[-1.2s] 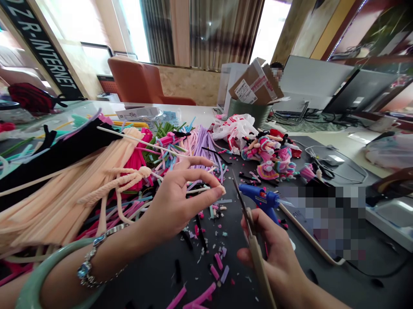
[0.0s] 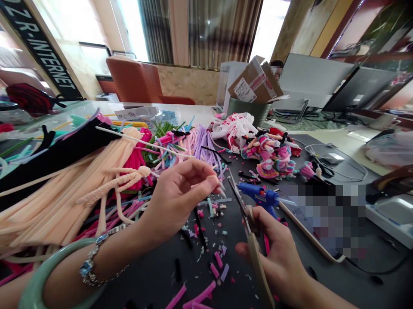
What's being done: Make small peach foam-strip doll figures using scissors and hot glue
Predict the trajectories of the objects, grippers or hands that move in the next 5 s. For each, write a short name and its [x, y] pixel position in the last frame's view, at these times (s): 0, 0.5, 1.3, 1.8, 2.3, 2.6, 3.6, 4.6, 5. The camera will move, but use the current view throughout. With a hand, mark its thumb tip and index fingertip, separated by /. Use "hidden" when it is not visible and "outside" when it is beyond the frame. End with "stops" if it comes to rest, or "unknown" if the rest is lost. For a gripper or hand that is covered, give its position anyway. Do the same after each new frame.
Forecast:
tiny peach fuzzy piece: [216, 180] [219, 185] [217, 187] [215, 187] [213, 186] [213, 185] [215, 185] [217, 193] [216, 192]
left hand: [218, 180]/[214, 179] [225, 190]/[222, 189] [223, 196]/[219, 198] [221, 200]/[219, 199] [217, 197]/[215, 200] [219, 196]/[216, 197] [217, 189]/[216, 194] [221, 199]/[219, 203] [220, 198]/[219, 201]
right hand: [238, 240]/[247, 233] [234, 243]/[242, 226] [233, 248]/[252, 245] [231, 246]/[257, 250] [231, 249]/[254, 249] [234, 246]/[257, 250] [233, 245]/[254, 245] [233, 247]/[255, 248] [232, 250]/[257, 250]

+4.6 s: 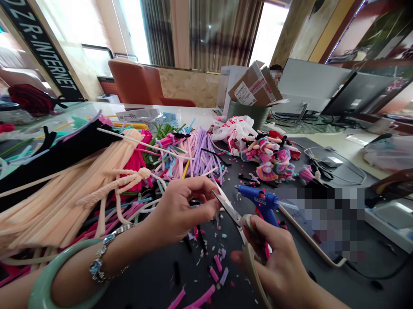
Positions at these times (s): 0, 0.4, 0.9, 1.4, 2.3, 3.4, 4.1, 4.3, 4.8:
beige-handled scissors: [243, 230] [243, 230] [243, 229] [259, 236] [240, 236] [239, 236] [237, 234] stops
tiny peach fuzzy piece: [217, 196] [216, 194] [215, 191] [220, 195] [213, 200] [209, 198] stops
left hand: [222, 202]/[220, 206] [221, 201]/[219, 204] [221, 200]/[216, 204] [223, 196]/[217, 200] [216, 218]/[208, 214] [216, 214]/[205, 212] [215, 214]/[202, 209] stops
right hand: [233, 251]/[255, 252] [232, 253]/[257, 254] [231, 251]/[259, 253] [243, 253]/[252, 243] [229, 267]/[247, 252] [228, 264]/[253, 256] [225, 261]/[249, 254] stops

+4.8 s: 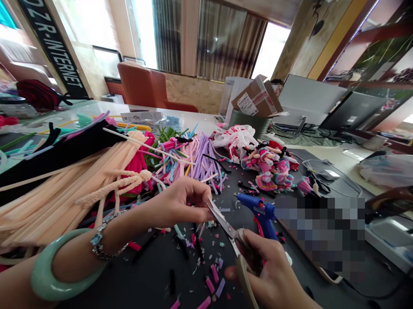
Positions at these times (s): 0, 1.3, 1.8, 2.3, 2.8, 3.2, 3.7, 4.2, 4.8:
tiny peach fuzzy piece: [209, 203] [207, 203] [206, 207] [210, 206] [211, 203] [209, 199] [208, 195] stops
left hand: [215, 220]/[203, 215] [214, 221]/[203, 217] [213, 223]/[200, 218] [213, 220]/[201, 214] [214, 208]/[203, 206] [212, 200]/[202, 199] [211, 196]/[206, 195] [214, 198]/[208, 198] [217, 198]/[211, 199]
right hand: [224, 269]/[247, 267] [222, 271]/[250, 267] [225, 273]/[253, 268] [223, 267]/[254, 268] [229, 264]/[247, 265] [224, 268]/[243, 265] [222, 263]/[248, 263] [225, 259]/[250, 262] [226, 254]/[251, 259]

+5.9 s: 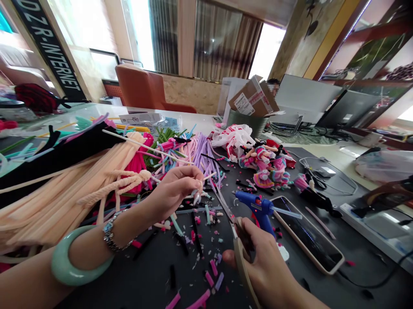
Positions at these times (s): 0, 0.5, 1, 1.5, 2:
beige-handled scissors: [235, 230] [224, 234] [232, 229] [235, 228] [226, 231]
tiny peach fuzzy piece: [201, 183] [196, 173] [201, 174] [205, 182] [184, 156]
left hand: [201, 185]/[198, 188] [196, 173]/[196, 174] [201, 175]/[198, 174] [206, 185]/[199, 186] [185, 149]/[181, 147]
right hand: [221, 252]/[236, 245] [225, 250]/[237, 251] [224, 245]/[237, 246] [227, 243]/[237, 245] [224, 247]/[237, 251]

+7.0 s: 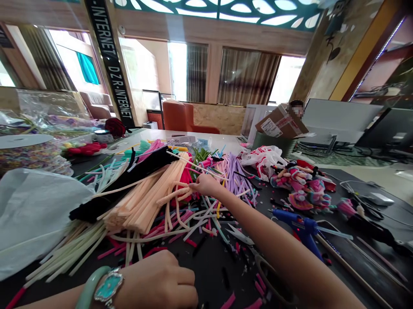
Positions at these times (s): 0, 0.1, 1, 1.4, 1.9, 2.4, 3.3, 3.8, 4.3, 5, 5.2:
peach fuzzy-strip doll figure: [182, 191] [182, 191] [268, 232] [268, 232] [275, 218] [274, 218] [269, 220] [269, 218] [266, 217] [267, 220] [265, 220]
left hand: outside outside [236, 247]/[236, 244] [254, 217]/[245, 216] [257, 227]/[252, 226] [258, 238]/[253, 239] [253, 229]/[249, 233] [248, 231]/[245, 233] [234, 191]/[229, 193] [255, 225]/[256, 233] [248, 212]/[248, 217]
right hand: [191, 186]/[193, 182] [193, 185]/[195, 179] [267, 218]/[261, 208] [261, 232]/[259, 213] [272, 218]/[271, 205] [276, 216]/[279, 209] [265, 225]/[269, 215] [264, 222]/[270, 217] [266, 221]/[269, 216] [260, 225]/[264, 222] [261, 223]/[265, 220]

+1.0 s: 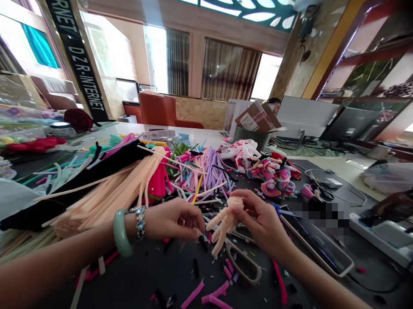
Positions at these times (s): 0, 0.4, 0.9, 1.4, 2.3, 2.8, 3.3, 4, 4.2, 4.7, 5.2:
peach fuzzy-strip doll figure: [225, 220] [229, 219] [234, 206] [234, 206] [233, 208] [232, 206] [231, 205] [232, 209] [230, 208] [227, 208] [226, 209]
left hand: [202, 238]/[203, 234] [222, 206]/[215, 207] [221, 216]/[218, 216] [223, 226]/[219, 228] [221, 219]/[218, 222] [215, 221]/[213, 223] [203, 183]/[199, 185] [222, 214]/[224, 222] [216, 203]/[217, 208] [162, 156]/[155, 166] [175, 193]/[170, 197]
right hand: [232, 207]/[229, 198] [228, 221]/[228, 203] [238, 206]/[238, 194] [241, 204]/[245, 197] [232, 214]/[238, 204] [231, 211]/[238, 205] [233, 209]/[238, 205] [228, 214]/[233, 211] [230, 211]/[234, 209] [231, 208]/[235, 207] [234, 207]/[236, 207]

